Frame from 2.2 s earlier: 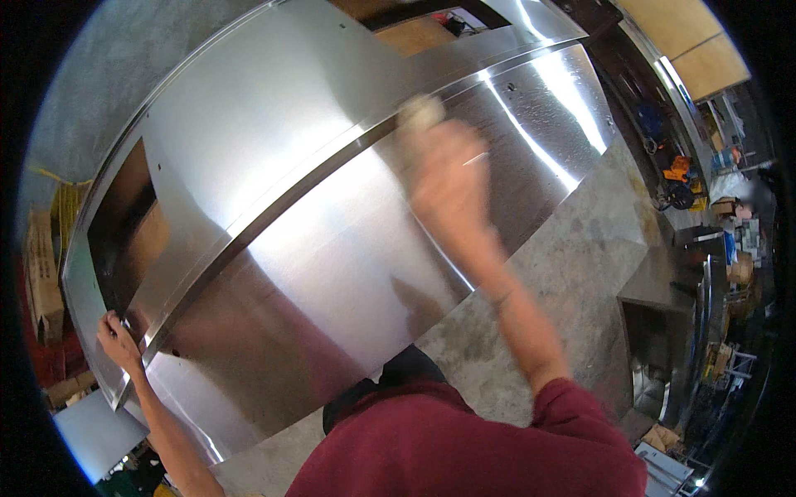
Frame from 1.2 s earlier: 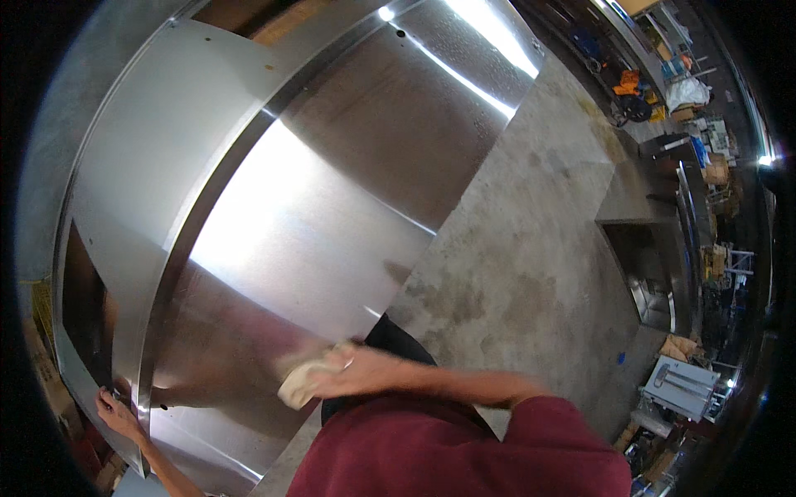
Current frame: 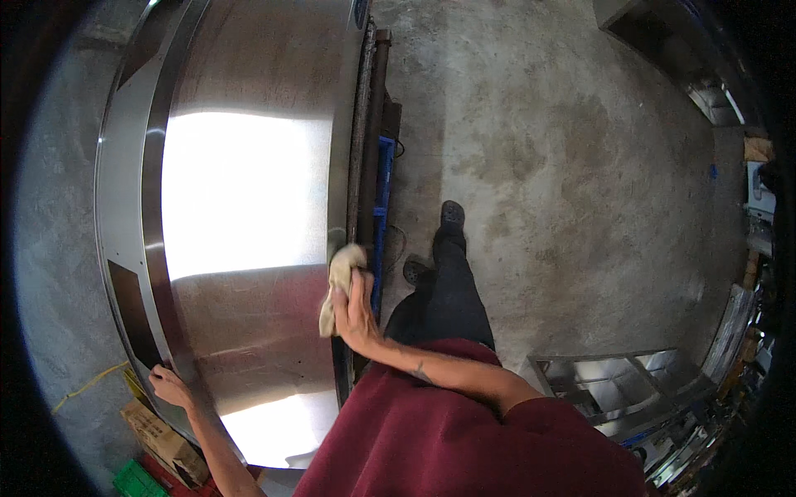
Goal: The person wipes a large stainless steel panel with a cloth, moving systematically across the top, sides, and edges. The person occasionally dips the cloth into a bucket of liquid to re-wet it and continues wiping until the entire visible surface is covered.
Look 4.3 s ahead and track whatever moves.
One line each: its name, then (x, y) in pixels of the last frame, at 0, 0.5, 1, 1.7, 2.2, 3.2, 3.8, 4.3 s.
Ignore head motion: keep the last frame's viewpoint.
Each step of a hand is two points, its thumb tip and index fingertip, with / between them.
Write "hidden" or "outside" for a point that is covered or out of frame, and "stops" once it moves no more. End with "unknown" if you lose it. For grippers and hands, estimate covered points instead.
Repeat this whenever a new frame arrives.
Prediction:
beige cloth: (342, 283) (364, 200) (374, 130) (380, 79) (345, 121) outside outside (278, 131)
left hand: (154, 367)/(157, 368) (153, 365)/(155, 365) (150, 357)/(152, 358) (151, 363)/(152, 363) (119, 201)/(116, 197) (124, 167)/(124, 171) (128, 165)/(128, 171) (129, 167)/(132, 167)
right hand: (334, 284)/(348, 253) (354, 220)/(363, 193) (371, 128)/(383, 113) (380, 81)/(396, 74) (333, 127)/(353, 113) outside outside (312, 112)/(292, 110)

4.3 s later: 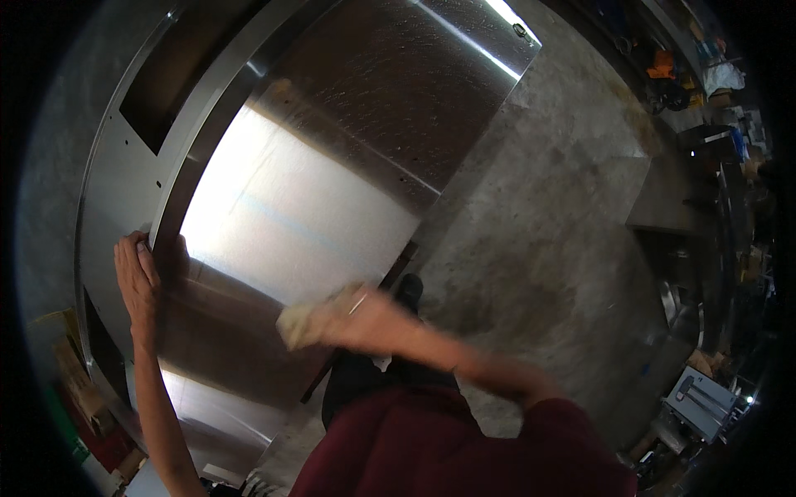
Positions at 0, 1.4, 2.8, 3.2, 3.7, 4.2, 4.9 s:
beige cloth: (305, 323) (332, 84) outside (210, 239) outside (422, 29) (479, 3)
left hand: (138, 244)/(141, 235) (133, 252)/(127, 247) (169, 144)/(159, 142) (143, 242)/(129, 233) (137, 263)/(122, 254) (187, 108)/(169, 106) (190, 103)/(177, 99)
right hand: (339, 318)/(324, 311) (365, 128)/(347, 98) (411, 17)/(388, 6) (242, 241)/(220, 244) outside (446, 42)/(425, 26) outside

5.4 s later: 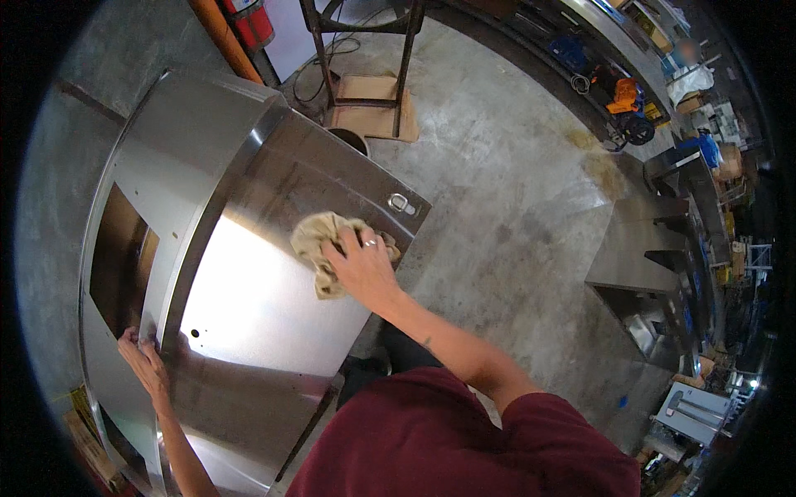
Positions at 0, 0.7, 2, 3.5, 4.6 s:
beige cloth: (328, 246) (308, 356) (393, 268) (330, 354) (298, 431)
left hand: (142, 339)/(133, 330) (142, 341)/(133, 329) (140, 335)/(132, 322) (134, 273)/(120, 261) (134, 283)/(117, 267)
right hand: (339, 250)/(329, 235) (323, 358)/(308, 353) (380, 265)/(409, 247) (318, 372)/(335, 360) (290, 434)/(308, 423)

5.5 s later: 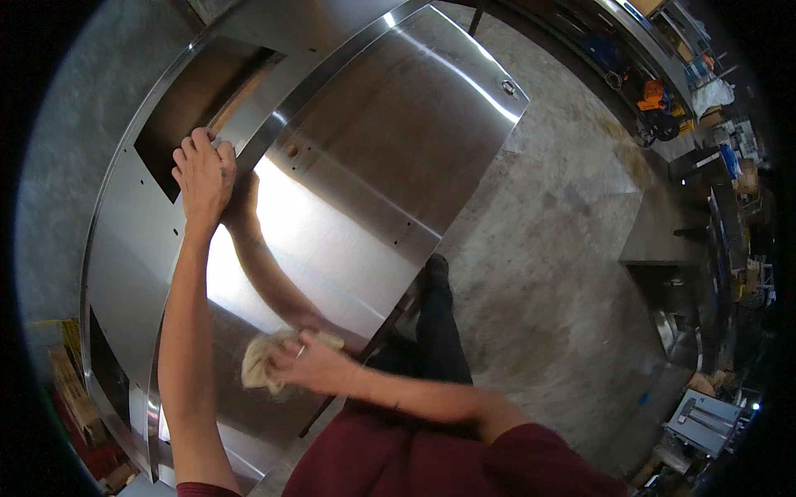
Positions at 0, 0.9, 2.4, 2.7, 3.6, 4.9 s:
beige cloth: (266, 362) (326, 122) (460, 11) (487, 86) (455, 58) (434, 318)
left hand: (222, 147)/(210, 138) (195, 180)/(191, 173) (176, 191)/(162, 186) (299, 37)/(286, 30) (353, 22)/(334, 13) (334, 427)/(328, 420)
right hand: (294, 369)/(276, 358) (341, 125)/(328, 122) (472, 20)/(468, 13) (500, 95)/(491, 84) (446, 45)/(438, 56) (416, 311)/(411, 305)

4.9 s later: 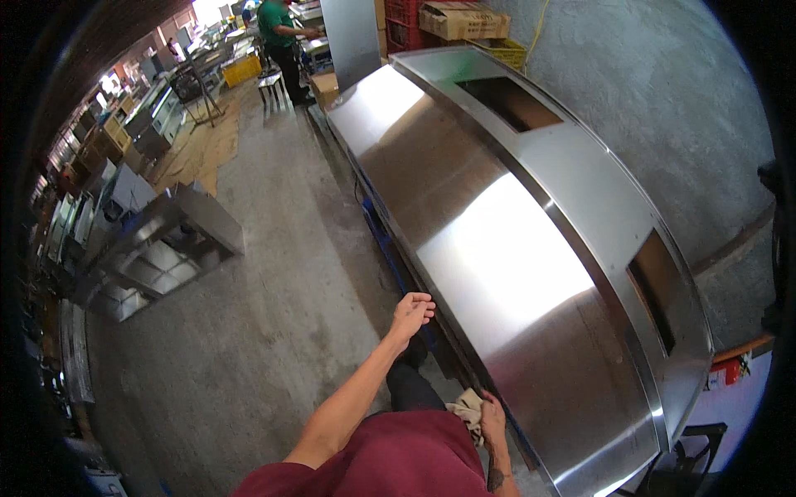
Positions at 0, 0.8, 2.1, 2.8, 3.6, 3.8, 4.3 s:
beige cloth: (468, 413) (478, 402) (489, 412) (480, 437) (583, 367) (546, 380) (525, 459)
large stainless steel range hood panel: (516, 242) (486, 185) (528, 226) (503, 197) (563, 148) (524, 154) (489, 140)
left hand: (425, 302)/(429, 298) (362, 179)/(369, 184) (365, 172)/(375, 178) (343, 135)/(347, 142) outside (367, 41)/(388, 46) (329, 32)/(351, 27)
right hand: (484, 403)/(482, 398) (506, 407)/(499, 404) (509, 430)/(510, 413) (501, 457)/(497, 444) (640, 398)/(651, 371) (591, 401)/(616, 387) (624, 426)/(631, 411)

